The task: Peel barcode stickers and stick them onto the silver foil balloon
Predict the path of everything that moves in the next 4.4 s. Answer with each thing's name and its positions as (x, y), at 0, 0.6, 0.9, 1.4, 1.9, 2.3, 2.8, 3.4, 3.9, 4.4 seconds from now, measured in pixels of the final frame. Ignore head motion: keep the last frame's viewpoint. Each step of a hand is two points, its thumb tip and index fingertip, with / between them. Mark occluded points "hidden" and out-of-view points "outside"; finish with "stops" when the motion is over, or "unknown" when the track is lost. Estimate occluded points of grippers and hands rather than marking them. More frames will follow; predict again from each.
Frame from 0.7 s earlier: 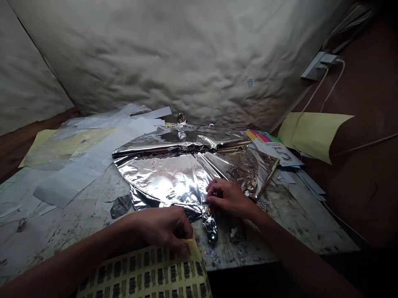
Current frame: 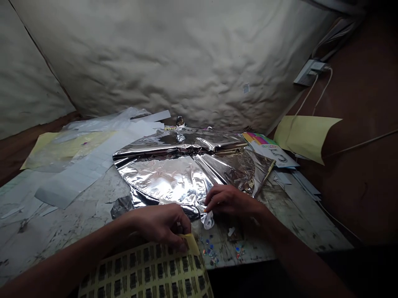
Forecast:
yellow barcode sticker sheet: (149, 273) (173, 263) (185, 270) (192, 253) (195, 236) (189, 224) (185, 234) (156, 267) (157, 269) (149, 268)
silver foil balloon: (187, 177) (183, 173) (183, 168) (180, 138) stops
left hand: (186, 258)/(188, 249) (193, 228)/(193, 232) (196, 240)/(198, 246) (196, 242)/(185, 239) (192, 226)/(197, 220) (188, 184)/(189, 183) (191, 188)/(192, 190) (191, 254)/(191, 252) (190, 252)/(191, 251) (188, 248)/(188, 245)
right hand: (212, 212)/(207, 213) (212, 196)/(215, 195) (212, 177)/(214, 181) (192, 113)/(195, 117) unknown

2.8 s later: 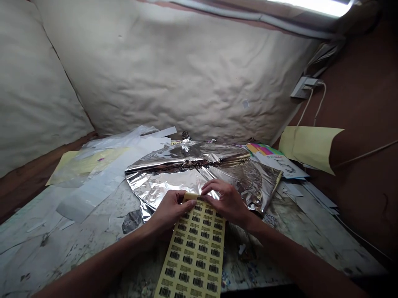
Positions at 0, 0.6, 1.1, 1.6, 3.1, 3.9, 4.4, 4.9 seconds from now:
yellow barcode sticker sheet: (194, 250) (166, 286) (167, 289) (160, 287) (194, 275) (199, 275) (212, 247) (206, 242)
silver foil balloon: (193, 179) (193, 179) (193, 179) (193, 191) (194, 185) (192, 184) (184, 149) hidden
left hand: (199, 202)/(199, 204) (201, 272)/(201, 271) (200, 271)/(201, 270) (198, 266)/(198, 263) (203, 241)/(203, 246) (202, 243)/(215, 239) (200, 246)/(201, 248) (201, 244)/(207, 239)
right hand: (203, 197)/(201, 197) (210, 214)/(212, 215) (211, 213)/(211, 211) (220, 226)/(215, 226) (218, 198)/(217, 199) (216, 186)/(220, 189) (190, 126)/(192, 128) unknown

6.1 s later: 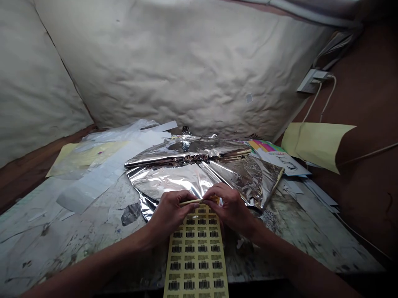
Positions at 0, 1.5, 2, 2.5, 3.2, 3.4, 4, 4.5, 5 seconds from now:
yellow barcode sticker sheet: (197, 252) (186, 278) (184, 280) (184, 276) (191, 271) (188, 273) (195, 247) (197, 245) (201, 245)
silver foil balloon: (194, 178) (194, 178) (194, 178) (193, 185) (191, 181) (190, 181) (182, 146) (186, 148) (188, 148)
small barcode sticker: hidden (218, 253) (217, 253) (215, 244) (216, 246) (215, 249) hidden hidden (208, 198)
left hand: (201, 203)/(202, 205) (200, 245)/(212, 220) (198, 245)/(213, 215) (195, 242)/(208, 205) (197, 247)/(205, 195) (197, 250)/(210, 207) (197, 255)/(209, 211) (196, 264)/(214, 221) (199, 206)/(201, 192)
right hand: (205, 200)/(204, 200) (212, 208)/(212, 208) (221, 206)/(216, 199) (219, 211)/(219, 209) (213, 192)/(219, 192) (215, 190)/(221, 190) (189, 123)/(190, 125) (188, 139)/(189, 131) (207, 200)/(205, 194)

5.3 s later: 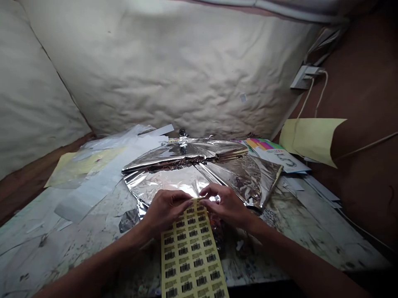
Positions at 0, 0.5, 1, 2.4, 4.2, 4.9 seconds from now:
yellow barcode sticker sheet: (191, 252) (190, 254) (184, 259) (165, 284) (179, 279) (188, 250)
silver foil balloon: (192, 178) (192, 178) (192, 178) (191, 187) (190, 183) (179, 150)
small barcode sticker: (201, 206) (201, 205) (211, 195) hidden hidden hidden
left hand: (194, 202)/(197, 202) (194, 202)/(197, 203) (194, 212)/(196, 213) (195, 245)/(206, 222) (199, 248)/(208, 212) (200, 254)/(207, 221)
right hand: (202, 201)/(202, 199) (202, 199)/(198, 200) (208, 197)/(209, 197) (215, 214)/(216, 213) (207, 185)/(214, 191) (181, 132)/(183, 133)

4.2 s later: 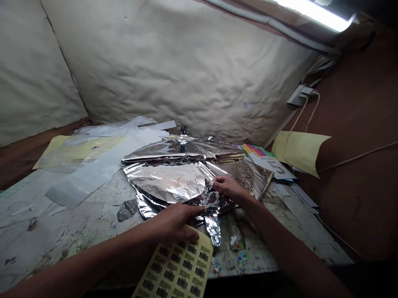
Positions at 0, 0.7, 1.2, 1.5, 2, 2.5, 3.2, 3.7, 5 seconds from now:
yellow barcode sticker sheet: (177, 267) (187, 241) (188, 239) (198, 236) (194, 236) (189, 241) (185, 240) (184, 240) (150, 259)
silver foil balloon: (190, 179) (180, 147) (186, 148) stops
left hand: (198, 239)/(207, 207) (199, 244)/(205, 215) (201, 215)/(205, 197) (197, 198)/(195, 179) (196, 192)/(194, 186) (196, 194)/(194, 185) (196, 193)/(197, 191) (195, 191)/(194, 190) (193, 235)/(192, 233)
right hand: (209, 182)/(214, 189) (184, 129)/(186, 130) (199, 164)/(191, 170) (208, 196)/(204, 184) (208, 188)/(207, 191) (203, 195)/(205, 194) (207, 192)/(206, 192) (207, 192)/(205, 192) (214, 212)/(209, 206)

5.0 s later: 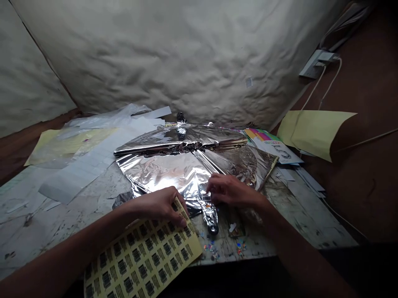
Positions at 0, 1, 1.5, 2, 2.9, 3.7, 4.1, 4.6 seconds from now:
yellow barcode sticker sheet: (143, 252) (148, 260) (156, 249) (165, 239) (182, 221) (180, 224) (181, 254) (172, 258)
silver foil balloon: (188, 172) (183, 168) (176, 135) (178, 135) (182, 135) stops
small barcode sticker: hidden hidden hidden hidden hidden (193, 175) (206, 194) (205, 196)
left hand: (188, 227)/(188, 224) (190, 241)/(205, 206) (189, 245)/(203, 206) unknown
right hand: (212, 201)/(206, 196) (212, 180)/(217, 181) (193, 118)/(194, 112) (178, 128)/(180, 114) (194, 176)/(193, 173) (197, 174)/(196, 173) (206, 189)/(207, 189) (203, 195)/(204, 194)

